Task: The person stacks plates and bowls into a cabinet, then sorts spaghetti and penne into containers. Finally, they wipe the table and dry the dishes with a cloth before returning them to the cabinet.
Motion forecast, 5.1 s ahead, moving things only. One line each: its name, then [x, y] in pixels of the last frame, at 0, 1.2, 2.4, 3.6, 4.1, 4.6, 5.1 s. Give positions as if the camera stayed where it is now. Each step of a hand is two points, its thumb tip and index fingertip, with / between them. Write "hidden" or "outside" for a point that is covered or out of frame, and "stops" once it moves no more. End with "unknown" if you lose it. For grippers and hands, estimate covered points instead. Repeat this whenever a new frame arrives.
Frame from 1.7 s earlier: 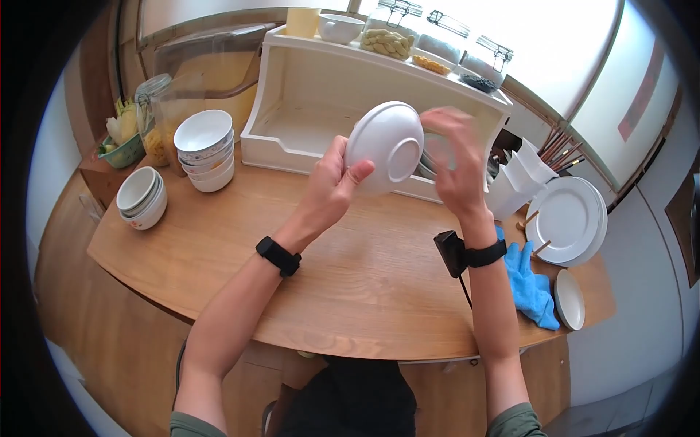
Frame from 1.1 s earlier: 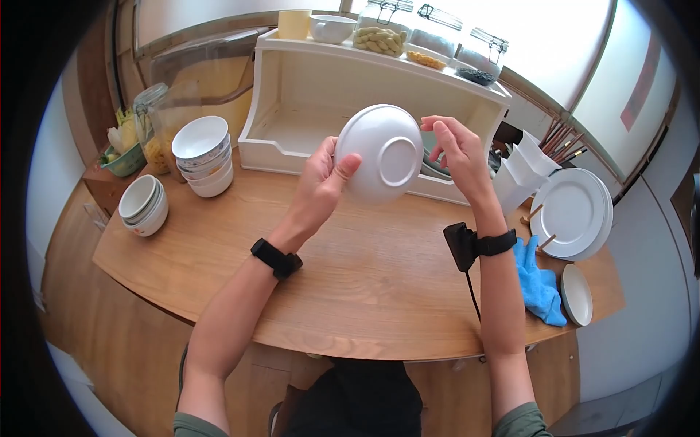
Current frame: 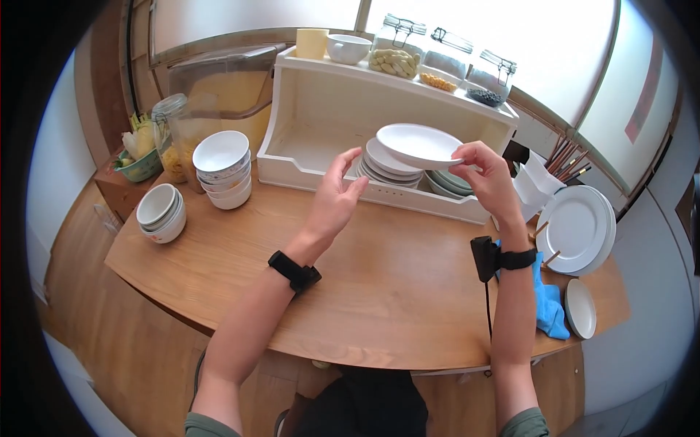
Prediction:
small white plate: [422, 145] [396, 151] stops
nested blue-patterned bowls: [221, 155] [221, 155] [221, 155] [224, 155] [225, 155] [224, 154] [260, 108]
left hand: [369, 172]/[365, 148] [359, 181]/[363, 171] [285, 141]/[280, 124] [230, 163]/[207, 167] [238, 175]/[207, 155] [236, 176]/[209, 174] [271, 132]/[241, 130]
right hand: [450, 169]/[452, 161] [424, 165]/[427, 157] [438, 143]/[438, 138] [445, 139]/[443, 131] [439, 143]/[434, 135] stops

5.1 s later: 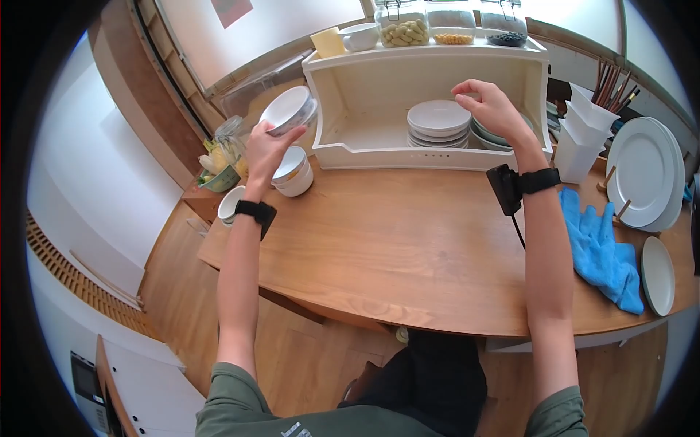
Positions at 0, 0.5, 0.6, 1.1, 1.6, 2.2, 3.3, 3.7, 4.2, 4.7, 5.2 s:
nested blue-patterned bowls: [289, 111] [370, 115] [374, 117] [378, 126] [375, 128] [379, 138] stops
bowl with yellow pattern: [289, 166] [289, 166] [289, 166] [289, 166] [289, 166] [291, 159] [372, 104] [381, 122] [381, 122] [380, 122] [376, 128]
left hand: [302, 128]/[282, 132] [382, 126]/[365, 125] [389, 129]/[368, 132] [392, 140]/[368, 141] [389, 137]/[367, 147] [306, 168]/[274, 154] [386, 112]/[353, 93] [392, 127]/[362, 108] [393, 128]/[362, 109] [395, 131]/[358, 102] [381, 132]/[354, 111]
right hand: [457, 97]/[456, 93] [465, 94]/[462, 92] [467, 94]/[464, 92] [463, 100]/[460, 98] [459, 104]/[456, 104] [454, 104]/[452, 104] [462, 102]/[459, 101] [463, 102]/[461, 102] stops

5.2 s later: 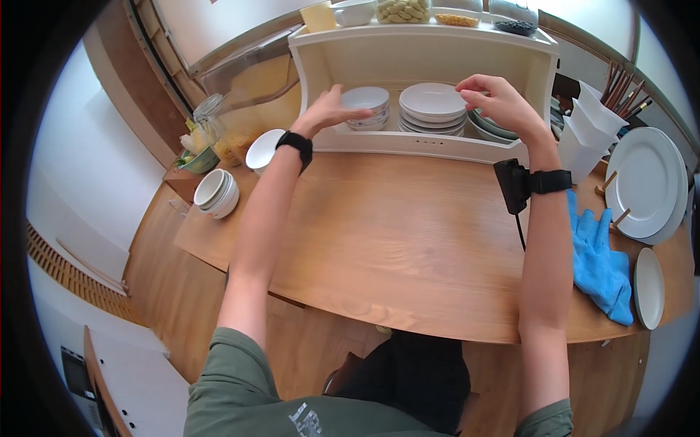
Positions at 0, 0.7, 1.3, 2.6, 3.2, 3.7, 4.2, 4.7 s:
small white bowl: [265, 149] [273, 148] [360, 77] [363, 101] stops
small white bowl: [264, 169] [264, 169] hidden [278, 160] [308, 88] [367, 87] [361, 91] [361, 91]
left hand: [371, 113]/[343, 90] [290, 151]/[253, 136] [375, 85]/[343, 67] [300, 160]/[262, 149] [322, 91]/[284, 70] [383, 89]/[352, 68] [359, 94]/[324, 74] [231, 186]/[204, 170]
right hand: [463, 90]/[460, 93] [461, 91]/[458, 93] [461, 97]/[458, 98] [460, 93]/[456, 95] [464, 97]/[460, 98] [464, 102]/[462, 103] [461, 101]/[458, 103] [443, 107]/[442, 109]

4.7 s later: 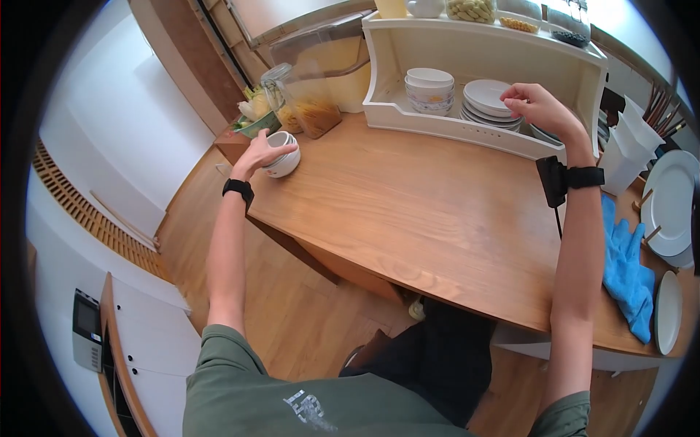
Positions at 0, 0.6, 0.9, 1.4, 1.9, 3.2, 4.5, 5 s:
nested small cream bowls: [279, 145] [334, 140] [415, 134] [441, 139] [457, 112] [517, 171] [508, 166] [508, 166]
white bowl with gray floral rim: [283, 160] [339, 155] [420, 152] [451, 162] [454, 147] [457, 149] [446, 102] [464, 108]
white bowl with red motif: [284, 169] [337, 168] [416, 167] [456, 173] [453, 171] [452, 162] stops
left hand: [296, 147]/[267, 130] [343, 160]/[325, 125] [425, 164]/[408, 115] [439, 182]/[438, 119] [446, 173]/[444, 127] [459, 172]/[454, 122] [418, 84]/[439, 88] [472, 158]/[435, 68]
right hand: [505, 100]/[504, 103] [505, 105]/[504, 105] [496, 110]/[497, 110] [442, 167]/[447, 122] [455, 126]/[467, 85] [513, 193]/[513, 144] [504, 199]/[519, 144] [498, 83]/[483, 90]

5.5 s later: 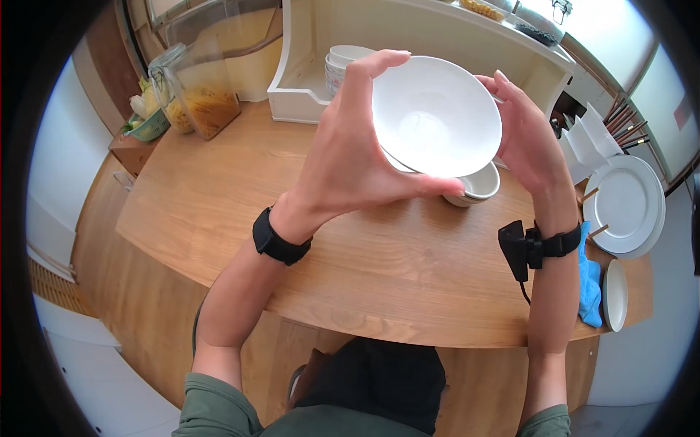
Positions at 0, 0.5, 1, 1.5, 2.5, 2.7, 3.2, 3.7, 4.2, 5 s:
white bowl with gray floral rim: [435, 117] [424, 110] [431, 121] [420, 111] [430, 107] [430, 108] [439, 114] [472, 189] [468, 196] [462, 196]
left hand: [448, 190]/[410, 52] [443, 167]/[387, 55] [419, 116]/[393, 67] [360, 58]/[402, 92] [381, 71]/[410, 99] [381, 71]/[410, 101] [401, 86]/[425, 115] [460, 247]/[451, 244] [462, 257]/[446, 256] [460, 255]/[449, 250]
right hand: [499, 71]/[458, 83] [501, 74]/[457, 88] [490, 90]/[443, 104] [480, 85]/[439, 115] [487, 84]/[437, 117] [485, 84]/[436, 117] [486, 84]/[444, 110] [476, 114]/[465, 169] [463, 121]/[446, 162] [452, 124]/[435, 167]

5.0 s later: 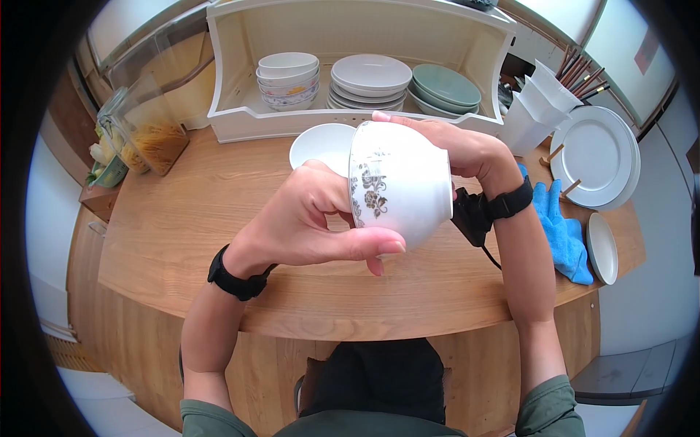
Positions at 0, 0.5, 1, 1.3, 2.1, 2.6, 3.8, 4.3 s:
white bowl with gray floral rim: [399, 184] [395, 179] [369, 109] [358, 108] [348, 109] [348, 107] [399, 184] [398, 183]
left hand: [397, 248]/[388, 245] [394, 235]/[391, 232] [330, 104]/[343, 119] [311, 89]/[330, 117] [286, 86]/[315, 107] [287, 84]/[316, 110] [378, 249]/[391, 196] [374, 249]/[384, 201]
right hand: [379, 111]/[375, 158] [381, 109]/[365, 138] [413, 66]/[392, 125] [407, 71]/[385, 127] [401, 78]/[390, 117] [403, 74]/[389, 111] [387, 120]/[415, 146] [385, 122]/[411, 146]

